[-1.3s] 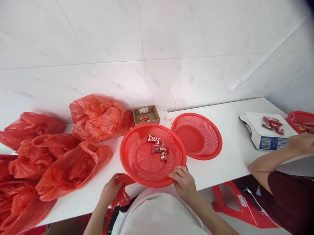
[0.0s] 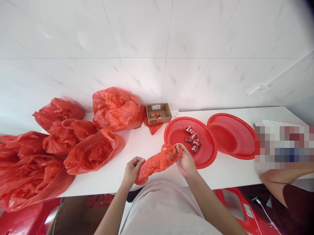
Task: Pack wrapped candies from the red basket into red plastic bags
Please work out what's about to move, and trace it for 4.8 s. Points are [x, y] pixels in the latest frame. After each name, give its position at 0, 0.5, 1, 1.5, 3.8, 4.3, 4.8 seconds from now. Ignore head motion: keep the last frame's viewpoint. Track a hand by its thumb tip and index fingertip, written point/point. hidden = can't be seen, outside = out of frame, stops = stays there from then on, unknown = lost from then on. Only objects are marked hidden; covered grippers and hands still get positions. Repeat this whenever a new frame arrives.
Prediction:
small red plastic bag: [158, 163] [142, 156] [134, 163] [127, 170] [152, 162] [146, 161] [150, 163]
left hand: [145, 160]/[145, 163] [138, 162]/[135, 152] [108, 156]/[110, 159] [122, 156]/[123, 161] [139, 162]/[138, 158] [126, 165]/[134, 156] [131, 161]/[134, 158]
right hand: [177, 145]/[176, 148] [153, 147]/[150, 149] [169, 155]/[171, 153] [132, 164]/[131, 168] [141, 164]/[144, 150] [159, 148]/[161, 141] [183, 131]/[185, 128]

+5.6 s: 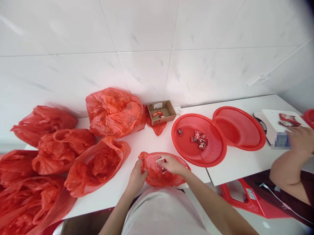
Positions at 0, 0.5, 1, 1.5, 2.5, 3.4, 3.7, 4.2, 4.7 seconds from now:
small red plastic bag: [163, 170] [164, 169] [163, 168] [161, 170] [162, 168] [159, 172] [157, 175] [157, 174] [156, 171]
wrapped candy: [180, 132] [180, 130] [178, 133] [158, 165] hidden hidden hidden hidden hidden
bunch of wrapped candies: [199, 139] [199, 139] [199, 139] [199, 139] [197, 138] [162, 166] [164, 164] [157, 170] [157, 170]
left hand: [146, 171]/[145, 158] [145, 169]/[146, 158] [144, 165]/[144, 160] [144, 168]/[140, 154] [148, 166]/[144, 155] [146, 171]/[141, 159] [144, 173]/[140, 159] [142, 174]/[135, 158] [143, 173]/[135, 157]
right hand: [158, 162]/[158, 163] [183, 133]/[183, 128] [177, 134]/[178, 130] [159, 160]/[156, 159] [191, 137]/[194, 134] [159, 165]/[160, 161] [161, 167]/[161, 163] [159, 185]/[150, 166] [194, 146]/[201, 138]

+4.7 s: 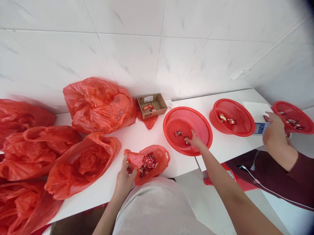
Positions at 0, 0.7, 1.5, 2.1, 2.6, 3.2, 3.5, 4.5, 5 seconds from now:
small red plastic bag: [148, 164] [147, 163] [144, 170] [140, 177] [137, 188] [138, 191] [133, 188] [140, 174] [140, 170]
pair of wrapped candies: [183, 137] [177, 134] hidden hidden hidden hidden hidden hidden hidden
left hand: [135, 167]/[126, 152] [134, 166]/[125, 152] [123, 173]/[116, 167] [97, 183]/[96, 192] [106, 192]/[102, 196] [145, 186]/[151, 189] [135, 174]/[141, 182] [129, 177]/[138, 171] [132, 196]/[133, 213]
right hand: [184, 137]/[191, 129] [177, 131]/[177, 129] [166, 168]/[163, 161] [176, 161]/[173, 157] [171, 168]/[170, 168] [133, 206]/[127, 187] [139, 198]/[144, 196] [150, 149]/[151, 155] [148, 142]/[152, 146]

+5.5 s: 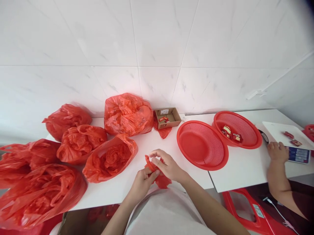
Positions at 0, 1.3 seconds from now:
left hand: [160, 170]/[161, 180] [149, 162]/[150, 159]

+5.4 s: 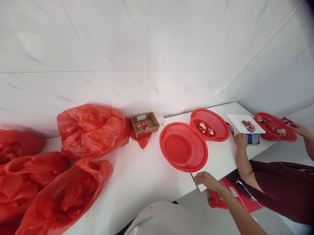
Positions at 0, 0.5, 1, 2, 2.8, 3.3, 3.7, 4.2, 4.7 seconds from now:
red plastic basket: [210, 125] [202, 124] [195, 122] [169, 154] [168, 152] stops
small red plastic bag: hidden hidden hidden [27, 231] outside [137, 195] [132, 197] [135, 203] [139, 207]
open red bag of spare bags: [66, 198] [66, 198] [66, 198] [62, 210] [67, 204] stops

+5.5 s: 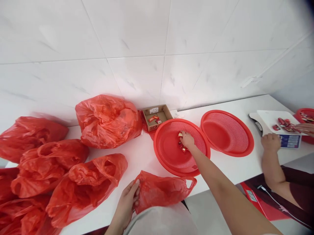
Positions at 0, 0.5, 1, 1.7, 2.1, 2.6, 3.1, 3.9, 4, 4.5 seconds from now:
small red plastic bag: [162, 191] [159, 193] [156, 194] [152, 191] [153, 192] [149, 195] [145, 186] [147, 185] stops
bunch of wrapped candies: [181, 136] [156, 183] [156, 186] [153, 187] [153, 187] hidden hidden hidden hidden hidden
bunch of wrapped candies: [183, 148] [183, 148] [183, 148] [182, 146] [180, 156] [152, 183] [148, 185] [146, 183] stops
left hand: [140, 179]/[141, 186] [138, 178]/[142, 186] [135, 182]/[141, 178] [130, 193]/[125, 183] [132, 196]/[132, 190] [127, 196]/[129, 180] [122, 193]/[118, 176] [122, 191]/[116, 175] [122, 191]/[117, 175] [126, 189]/[121, 176]
right hand: [180, 136]/[180, 131] [155, 188]/[152, 183] [156, 195]/[154, 188] [182, 150]/[181, 144] [180, 156]/[179, 155] [148, 184]/[149, 178] [147, 182]/[146, 176] [156, 171]/[153, 165] [173, 148]/[170, 144] [180, 149]/[180, 146]

